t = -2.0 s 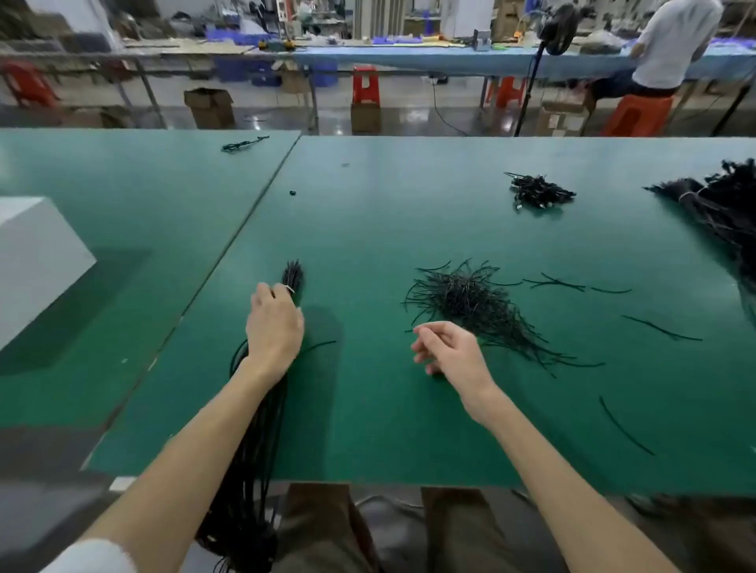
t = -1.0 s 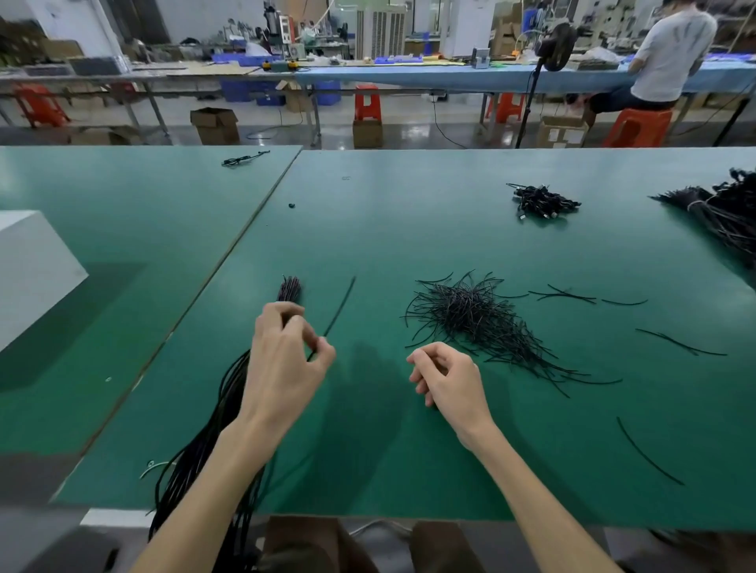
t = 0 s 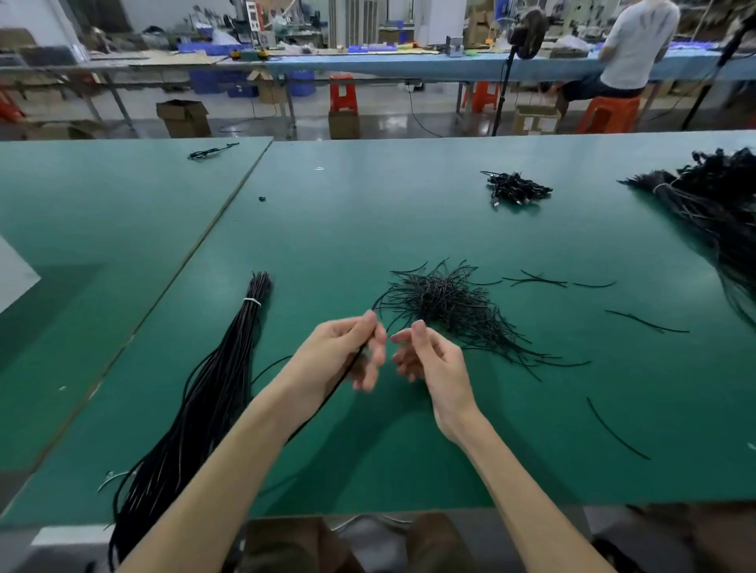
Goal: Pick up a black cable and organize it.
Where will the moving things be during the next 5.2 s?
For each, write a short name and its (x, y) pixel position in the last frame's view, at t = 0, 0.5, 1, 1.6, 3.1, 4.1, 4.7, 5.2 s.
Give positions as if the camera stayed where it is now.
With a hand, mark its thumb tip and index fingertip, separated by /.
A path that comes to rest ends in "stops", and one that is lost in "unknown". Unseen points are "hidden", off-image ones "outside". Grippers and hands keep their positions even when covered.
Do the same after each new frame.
black USB cable: (351, 364) (369, 376) (404, 341) (421, 339) (401, 361) (348, 378) (381, 359) (370, 355)
left hand: (377, 314)/(382, 344) (380, 254)/(400, 257) (368, 363)/(394, 374) (253, 294)/(330, 302) (267, 301)/(285, 312) (283, 302)/(323, 292) (359, 351)/(373, 363) (360, 375)/(385, 343)
right hand: (416, 321)/(392, 343) (370, 359)/(370, 376) (430, 326)/(417, 330) (425, 333)/(424, 345) (410, 345)/(399, 334) (351, 376)/(351, 374) (386, 361)/(382, 355) (382, 358)/(368, 347)

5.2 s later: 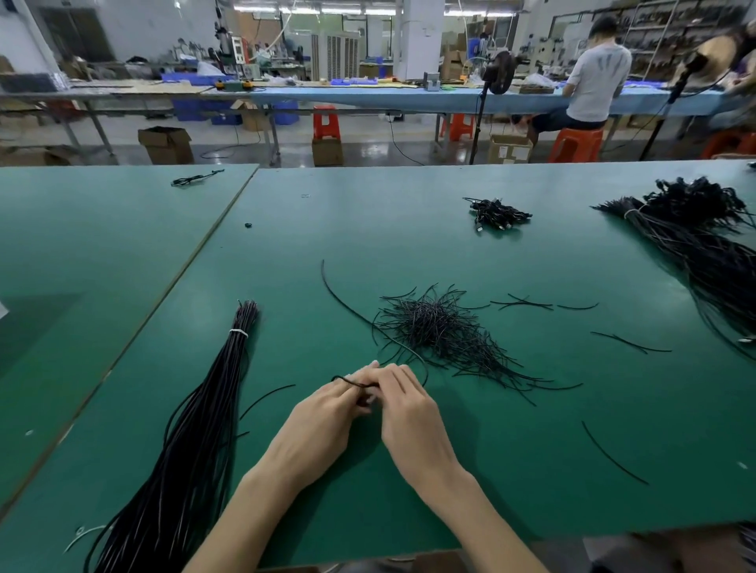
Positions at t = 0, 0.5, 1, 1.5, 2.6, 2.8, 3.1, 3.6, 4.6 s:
black USB cable: (364, 384) (339, 385) (343, 383) (340, 386) (368, 396) (375, 391) (358, 381) (343, 368) (354, 376)
left hand: (354, 405)/(379, 371) (323, 361)/(338, 344) (312, 348)/(350, 350) (330, 352)/(372, 359) (339, 366)/(326, 411) (365, 405)/(366, 412) (354, 406)/(368, 391) (328, 339)/(362, 342) (350, 390)/(345, 394)
right hand: (377, 387)/(363, 376) (356, 396)/(347, 382) (349, 395)/(347, 373) (346, 409)/(351, 400) (362, 391)/(363, 394) (376, 393)/(367, 389) (375, 380)/(368, 375) (361, 389)/(354, 404) (384, 392)/(369, 376)

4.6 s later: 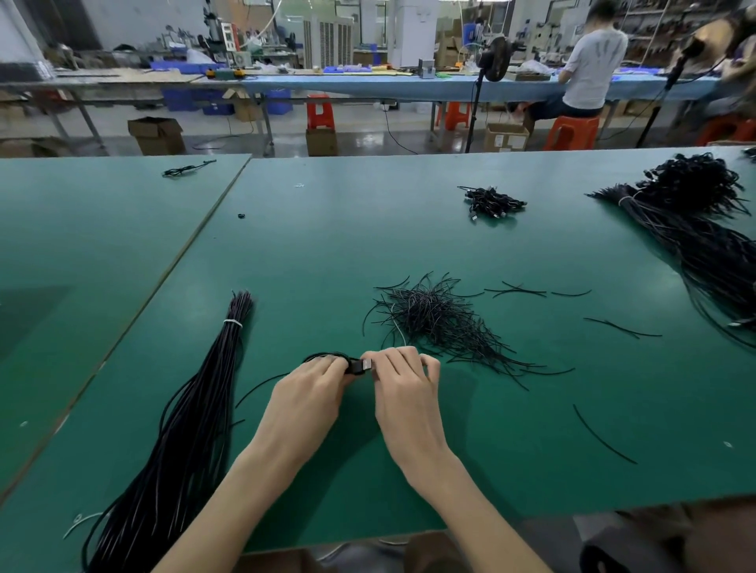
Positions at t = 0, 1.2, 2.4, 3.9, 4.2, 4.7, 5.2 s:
black USB cable: (348, 364) (330, 363) (347, 359) (347, 359) (353, 359) (344, 364) (341, 368)
left hand: (344, 378)/(340, 381) (312, 331)/(342, 342) (327, 341)/(343, 373) (346, 359)/(361, 370) (352, 360)/(353, 356) (360, 365)/(363, 353) (353, 368)/(361, 360)
right hand: (379, 379)/(363, 363) (353, 379)/(354, 392) (367, 373)/(355, 340) (379, 385)/(363, 339) (386, 382)/(367, 340) (394, 395)/(367, 339) (361, 384)/(364, 364)

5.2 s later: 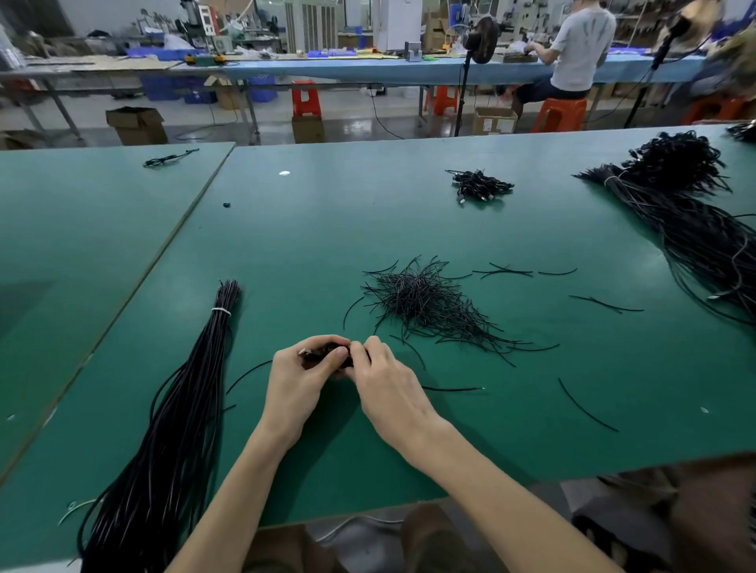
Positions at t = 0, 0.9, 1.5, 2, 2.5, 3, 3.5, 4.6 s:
black USB cable: (331, 351) (351, 359) (342, 358) (355, 358) (357, 369) (362, 358) (378, 341) (376, 343)
black twist tie: hidden hidden hidden hidden hidden (349, 307) (378, 352) (381, 354)
left hand: (343, 351)/(350, 342) (361, 367)/(362, 349) (350, 363)/(355, 350) (361, 361)/(366, 357) (386, 283)/(374, 282) (345, 292)/(345, 293) (372, 360)/(377, 353) (382, 360)/(381, 331)
right hand: (351, 366)/(354, 346) (379, 371)/(371, 362) (359, 366)/(364, 357) (373, 366)/(375, 369) (379, 372)/(368, 369) (378, 359)/(374, 361) (388, 343)/(384, 356) (384, 346)/(385, 368)

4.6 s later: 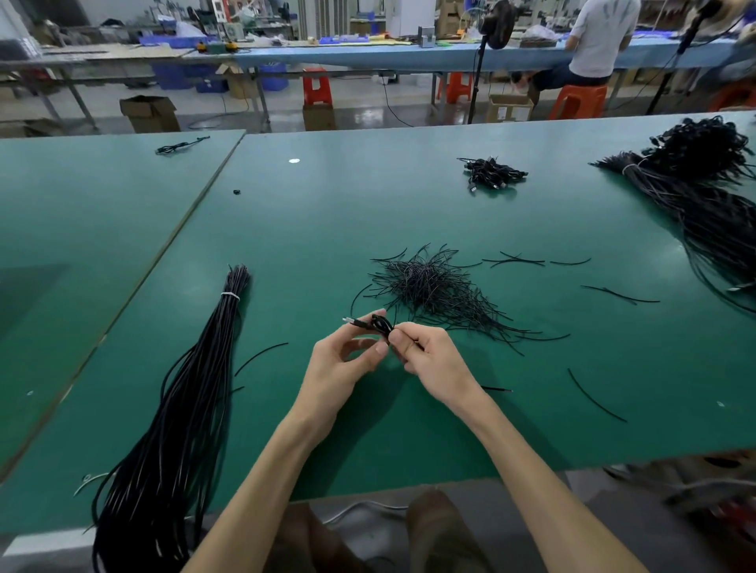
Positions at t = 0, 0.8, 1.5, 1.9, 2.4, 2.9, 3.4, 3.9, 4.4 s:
black USB cable: (383, 328) (377, 336) (372, 334) (373, 337) (373, 342) (371, 340) (375, 334) (386, 330) (382, 333)
black twist tie: (387, 339) (384, 344) (379, 343) (382, 345) (380, 353) (374, 353) (383, 347) (386, 337) (385, 344)
left hand: (388, 346)/(388, 316) (391, 354)/(392, 329) (377, 345)/(381, 340) (378, 347)/(380, 352) (373, 352)/(372, 357) (362, 346)/(371, 356) (378, 347)/(377, 360) (372, 344)/(374, 337) (376, 347)/(370, 346)
right hand: (391, 332)/(391, 354) (387, 340)/(381, 360) (383, 334)/(391, 336) (386, 336)/(386, 342) (385, 339)/(382, 346) (382, 342)/(380, 348) (388, 336)/(387, 349) stops

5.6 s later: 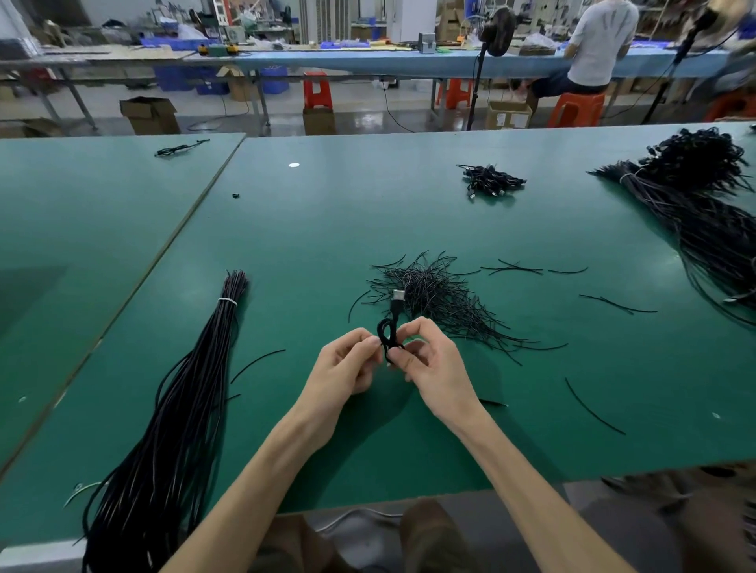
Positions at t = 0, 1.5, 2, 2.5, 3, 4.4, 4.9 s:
black USB cable: (390, 334) (393, 341) (389, 345) (382, 344) (401, 359) (378, 356) (379, 339)
black twist tie: (384, 344) (386, 351) (384, 346) (379, 346) (388, 360) (365, 348) (382, 352)
left hand: (375, 338)/(375, 364) (379, 345)/(376, 373) (379, 344)/(381, 363) (372, 341)/(367, 364) (385, 366)/(378, 388) (358, 346)/(358, 368) (372, 349)/(364, 370)
right hand: (389, 350)/(395, 345) (388, 358)/(394, 326) (400, 355)/(395, 348) (376, 369)/(391, 344) (387, 372)/(386, 356) (396, 364)/(375, 347) (388, 356)/(384, 357)

